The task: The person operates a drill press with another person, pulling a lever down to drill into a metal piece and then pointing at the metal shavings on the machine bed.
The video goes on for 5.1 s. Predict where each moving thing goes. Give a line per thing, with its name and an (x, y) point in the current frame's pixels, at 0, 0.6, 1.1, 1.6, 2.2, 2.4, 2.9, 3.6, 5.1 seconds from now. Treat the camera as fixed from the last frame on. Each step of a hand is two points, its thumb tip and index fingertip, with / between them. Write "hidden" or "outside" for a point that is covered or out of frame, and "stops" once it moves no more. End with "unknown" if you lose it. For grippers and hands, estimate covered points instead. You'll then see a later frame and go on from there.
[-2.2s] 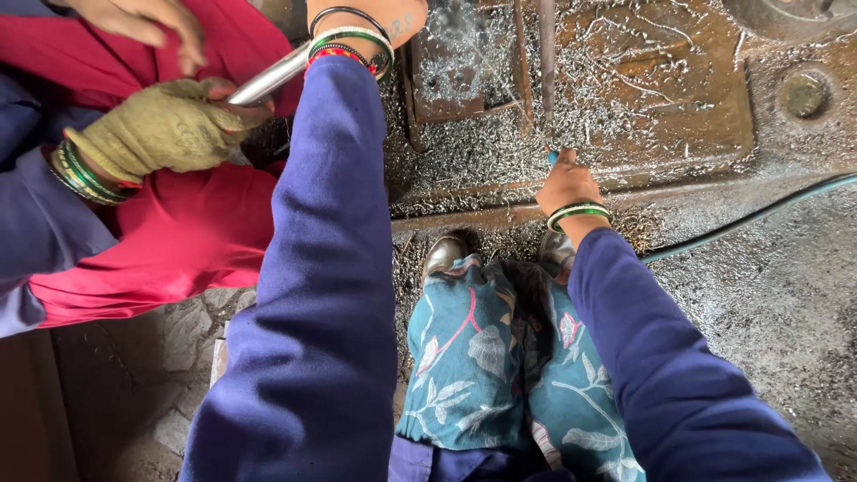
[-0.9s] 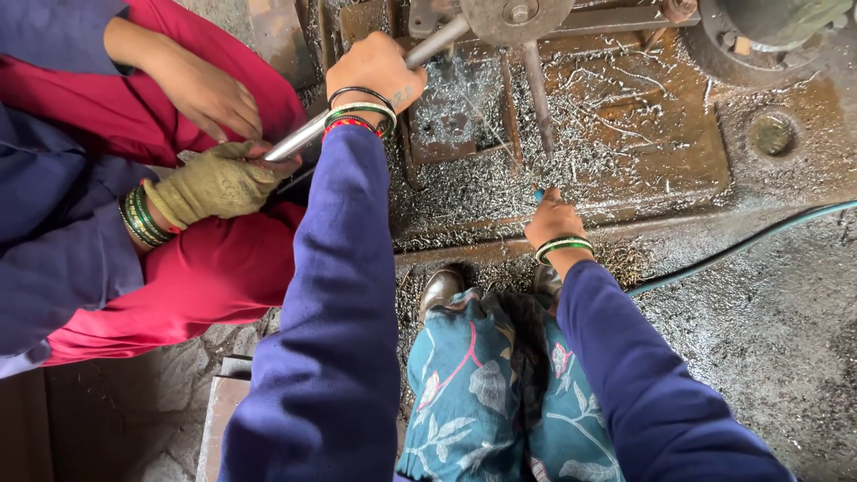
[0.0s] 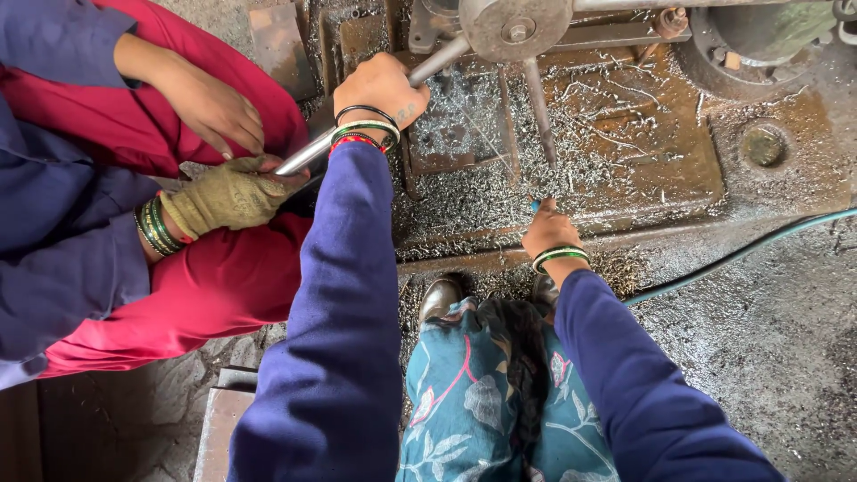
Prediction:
spoked metal drill press feed handle: (516, 28) (513, 30) (509, 33) (509, 34) (511, 35) (512, 37) (507, 34) (547, 108) (547, 108)
teal coolant hose with blue nozzle: (723, 261) (723, 264) (722, 263) (725, 261) (725, 260) (726, 264) (743, 271) (771, 314) (762, 296)
left hand: (419, 88)/(409, 82) (420, 93)/(408, 90) (425, 98)/(410, 96) (438, 107)/(425, 108) (446, 110)/(433, 110) (436, 106)/(423, 108) (395, 100)/(373, 74) (418, 270)/(400, 245) (528, 319)/(524, 310)
right hand: (542, 223)/(552, 206) (542, 228)/(547, 213) (542, 226)/(547, 211) (540, 228)/(546, 213) (542, 225)/(547, 211) (544, 223)/(547, 214) (551, 241)/(555, 188) (566, 260)/(549, 219) (574, 271)/(559, 221)

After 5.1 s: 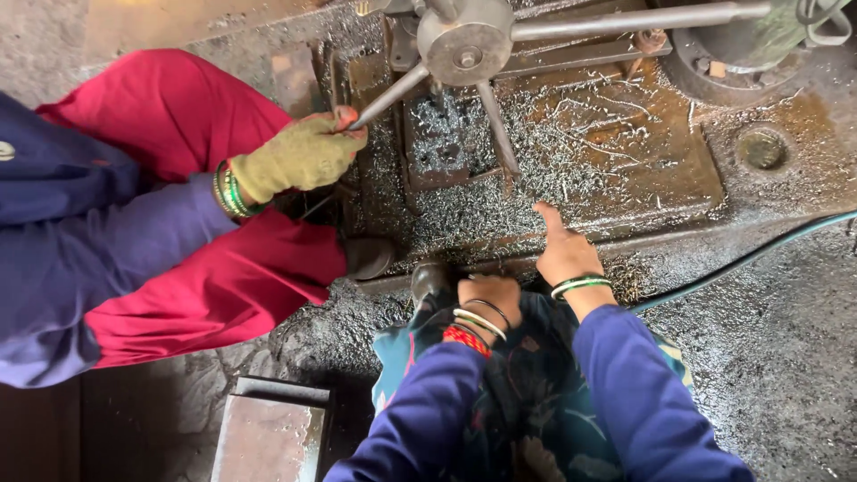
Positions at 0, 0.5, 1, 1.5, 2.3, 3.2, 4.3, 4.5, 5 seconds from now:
teal coolant hose with blue nozzle: (730, 268) (697, 253) (694, 253) (692, 252) (698, 247) (688, 252) (679, 251) (678, 251) (666, 248)
left hand: (512, 299)/(509, 291) (550, 298)/(545, 294) (549, 301)/(542, 296) (549, 299)/(542, 297) (549, 304)/(542, 298) (538, 295)/(532, 283) (539, 297)/(532, 284) (540, 298)/(534, 285) (515, 290)/(508, 282)
right hand: (554, 250)/(540, 202) (548, 247)/(532, 198) (537, 249)/(519, 195) (537, 245)/(518, 192) (537, 248)/(518, 195) (536, 239)/(555, 167) (531, 239)/(554, 167) (532, 240)/(551, 167) (498, 229)/(506, 191)

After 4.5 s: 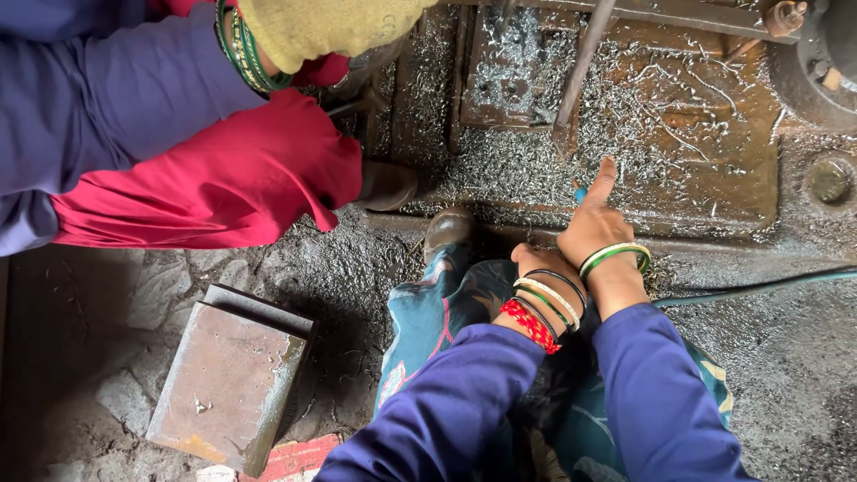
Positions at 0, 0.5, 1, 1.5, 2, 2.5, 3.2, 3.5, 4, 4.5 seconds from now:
teal coolant hose with blue nozzle: (743, 292) (735, 287) (717, 286) (719, 286) (749, 270) (788, 264) (781, 268) (773, 270) (764, 275) (764, 270)
left hand: (568, 298)/(561, 281) (540, 282)/(533, 270) (536, 282)/(525, 264) (536, 281)/(526, 263) (560, 268)/(556, 261) (582, 264)/(579, 257) (587, 263)/(582, 258) (574, 264)/(570, 259) stops
right hand: (576, 235)/(624, 158) (543, 215)/(565, 174) (536, 211)/(557, 173) (535, 209)/(559, 170) (573, 219)/(583, 162) (607, 214)/(614, 161) (587, 215)/(587, 159) (579, 213)/(597, 138) stops

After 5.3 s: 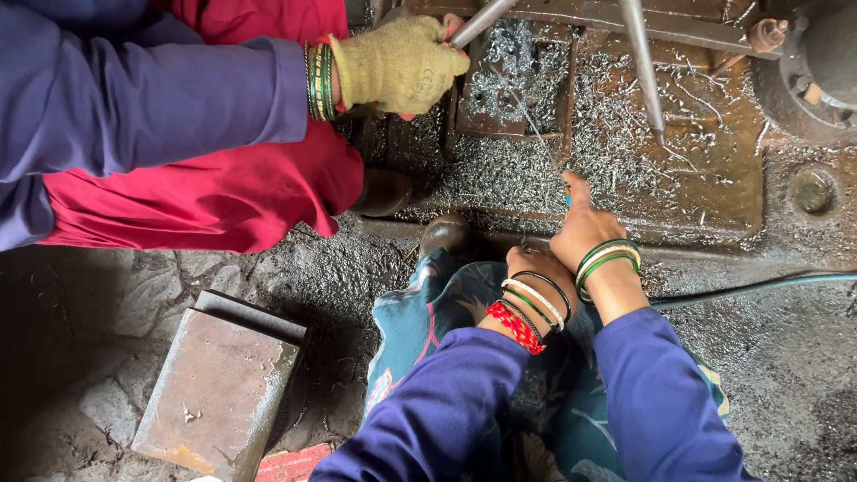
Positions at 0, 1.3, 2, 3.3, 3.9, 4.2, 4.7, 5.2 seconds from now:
teal coolant hose with blue nozzle: (743, 288) (738, 294) (739, 298) (735, 298) (733, 299) stops
left hand: (562, 285)/(556, 278) (559, 297)/(555, 288) (559, 305)/(553, 297) stops
right hand: (566, 240)/(573, 173) (568, 249)/(571, 190) (568, 254)/(569, 194) (566, 251)/(565, 192) (566, 250)/(573, 179) (566, 250)/(569, 185) (563, 251)/(562, 195) (563, 251)/(561, 194)

